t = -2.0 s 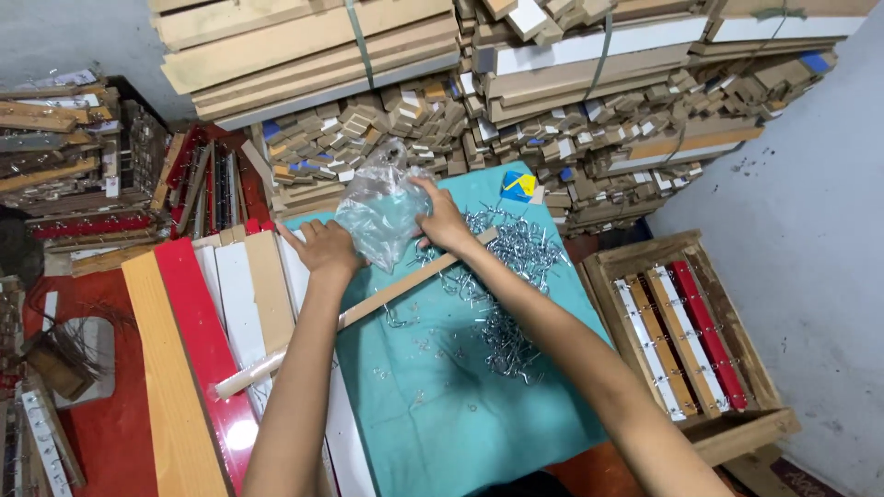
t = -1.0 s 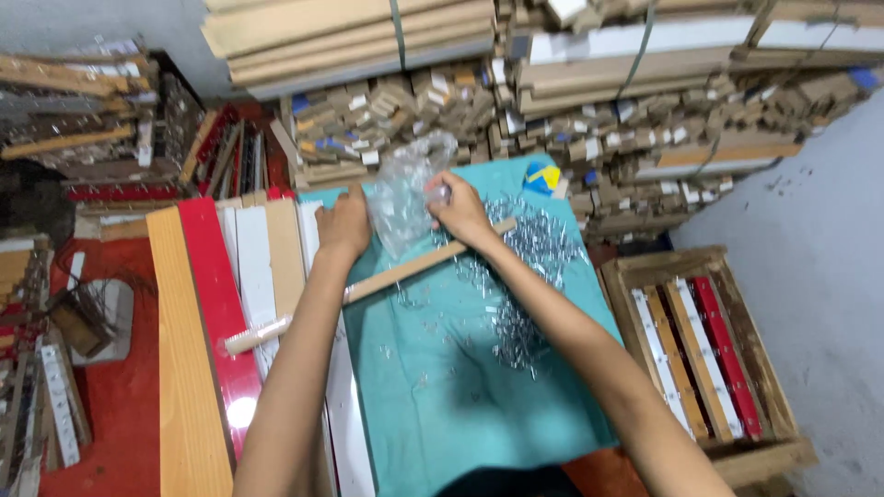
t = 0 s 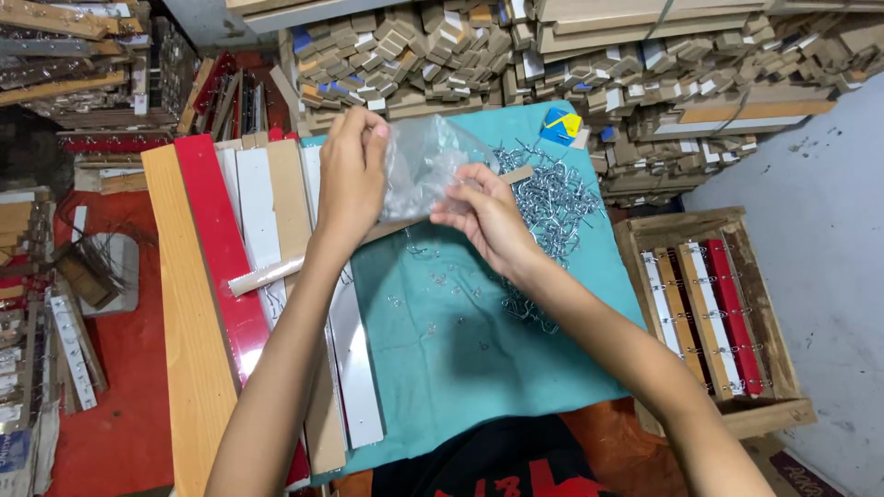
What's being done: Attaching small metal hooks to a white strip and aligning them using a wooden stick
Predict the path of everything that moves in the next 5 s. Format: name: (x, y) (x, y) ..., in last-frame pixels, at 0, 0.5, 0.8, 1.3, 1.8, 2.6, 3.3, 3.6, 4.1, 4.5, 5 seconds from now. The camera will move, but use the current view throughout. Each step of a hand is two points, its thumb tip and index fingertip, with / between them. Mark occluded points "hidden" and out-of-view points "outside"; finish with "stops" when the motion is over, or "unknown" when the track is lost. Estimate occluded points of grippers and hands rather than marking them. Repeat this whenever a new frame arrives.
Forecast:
clear plastic bag: (423, 166) (451, 235) (459, 248) (470, 219) (517, 192) (502, 200) (470, 111) (427, 123) (419, 146) (414, 159) (414, 159)
white wooden strip with hooks: (383, 229) (383, 229) (383, 229) (383, 229) (383, 229) (383, 229) (383, 229) (383, 229) (383, 229) (409, 223) (356, 231)
left hand: (381, 125)/(383, 132) (427, 174)/(424, 186) (427, 186)/(424, 200) (437, 131)/(441, 135) (476, 254)/(478, 201) (458, 249)/(450, 224) (397, 180)/(388, 140) (405, 203)/(380, 124) (380, 200)/(380, 152) (403, 209)/(400, 192) (399, 222)/(399, 214)
right hand: (450, 187)/(455, 177) (481, 253)/(481, 254) (492, 255)/(485, 267) (485, 181)/(483, 178) (565, 134)/(548, 139) (495, 215)/(497, 194) (467, 123)/(482, 117) (400, 140)/(403, 145) (440, 173)/(456, 126) (487, 178)/(468, 166) (454, 206)/(447, 192)

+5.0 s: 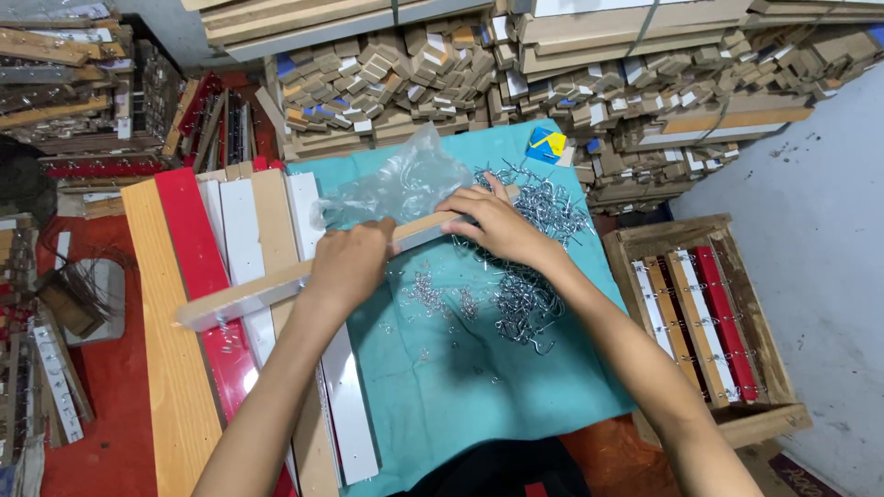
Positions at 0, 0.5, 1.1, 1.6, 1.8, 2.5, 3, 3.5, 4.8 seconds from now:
white wooden strip with hooks: (345, 257) (330, 270) (326, 271) (327, 272) (325, 274) (321, 281) stops
left hand: (388, 248)/(388, 240) (368, 261)/(364, 249) (396, 264)/(372, 248) (399, 251)/(375, 242) (407, 264)/(391, 238) (400, 254)/(402, 242) (406, 255)/(425, 230) (412, 258)/(435, 234) (413, 264)/(431, 239)
right hand: (443, 231)/(436, 217) (416, 244)/(412, 235) (419, 235)/(411, 226) (442, 281)/(452, 285) (449, 269)/(443, 266) (468, 235)/(469, 232) (466, 222)/(465, 222) (481, 237)/(477, 238) (462, 229)/(468, 240)

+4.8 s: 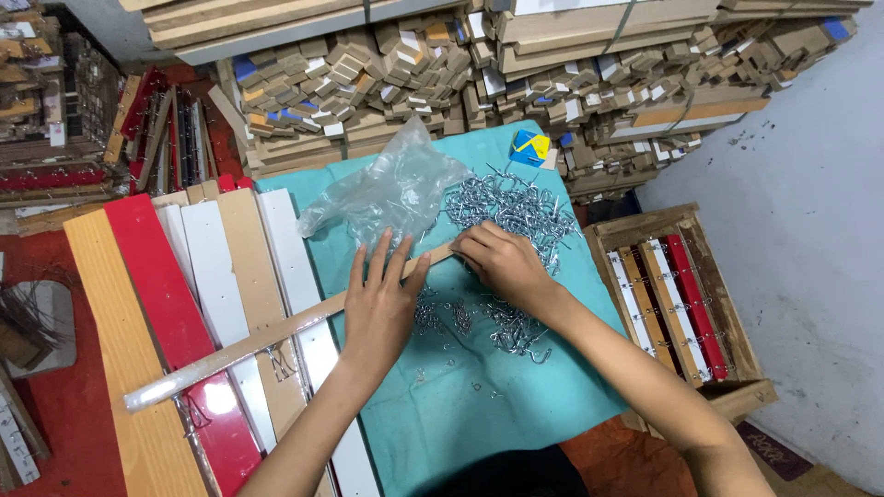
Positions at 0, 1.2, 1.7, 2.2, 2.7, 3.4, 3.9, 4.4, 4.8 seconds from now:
left hand: (409, 286)/(426, 260) (411, 275)/(404, 262) (414, 271)/(397, 262) stops
right hand: (458, 247)/(466, 258) (462, 251)/(460, 256) (457, 251)/(461, 261) (444, 256)/(455, 247) (462, 247)/(459, 246) (452, 248)/(456, 256) stops

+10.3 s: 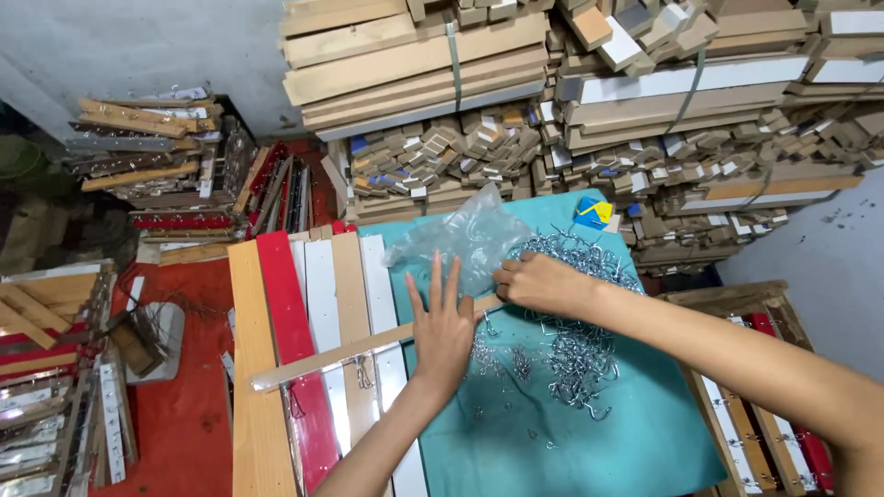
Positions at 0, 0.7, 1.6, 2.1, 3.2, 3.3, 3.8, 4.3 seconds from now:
clear plastic bag: (464, 240) (464, 240) (464, 240) (464, 240) (450, 237) (451, 234) (436, 232) (437, 222)
white wooden strip with hooks: (395, 335) (394, 333) (437, 312) (478, 300) (491, 301) stops
left hand: (484, 312)/(467, 301) (483, 310)/(462, 306) (480, 337)/(445, 297) (445, 347)/(428, 314) (445, 306)/(422, 287) (450, 303)/(417, 276) (434, 285)/(420, 287) (446, 291)/(422, 271)
right hand: (510, 291)/(511, 292) (513, 320)/(496, 299) (524, 269)/(517, 255) (560, 258)/(544, 236) (486, 236)/(465, 239) (496, 237)/(481, 228) (473, 254)/(461, 235) (467, 240)/(471, 224)

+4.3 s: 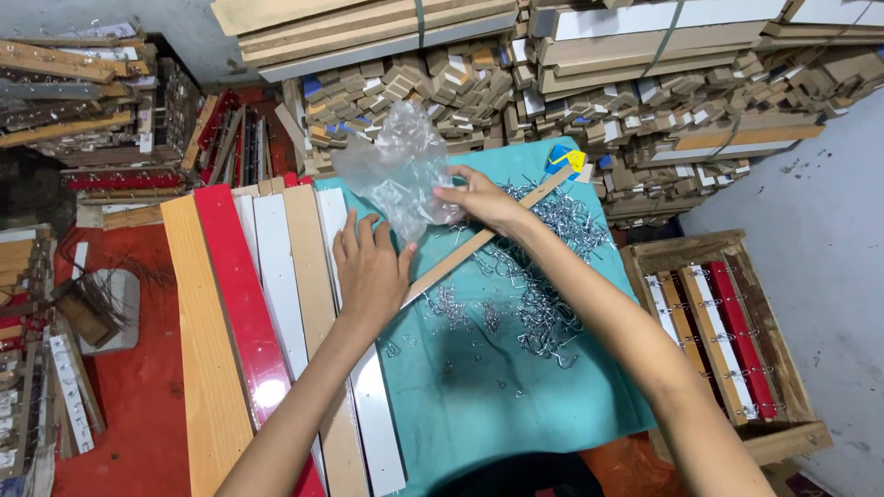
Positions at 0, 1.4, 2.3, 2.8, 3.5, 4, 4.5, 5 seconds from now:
white wooden strip with hooks: (461, 254) (459, 250) (446, 235) (445, 236) (449, 245) (451, 242) (451, 244) (458, 236)
left hand: (412, 247)/(386, 226) (433, 283)/(419, 274) (416, 258)/(398, 247) (388, 271)/(377, 261) (383, 279)/(380, 277) (395, 290)/(388, 273) (390, 300)/(385, 283) (390, 300)/(385, 281)
right hand: (434, 191)/(438, 174) (453, 209)/(444, 202) (447, 270)/(446, 274) (454, 306)/(443, 293) (460, 290)/(466, 294) (456, 295)/(456, 295) (436, 279)/(431, 274) (401, 270)/(400, 269)

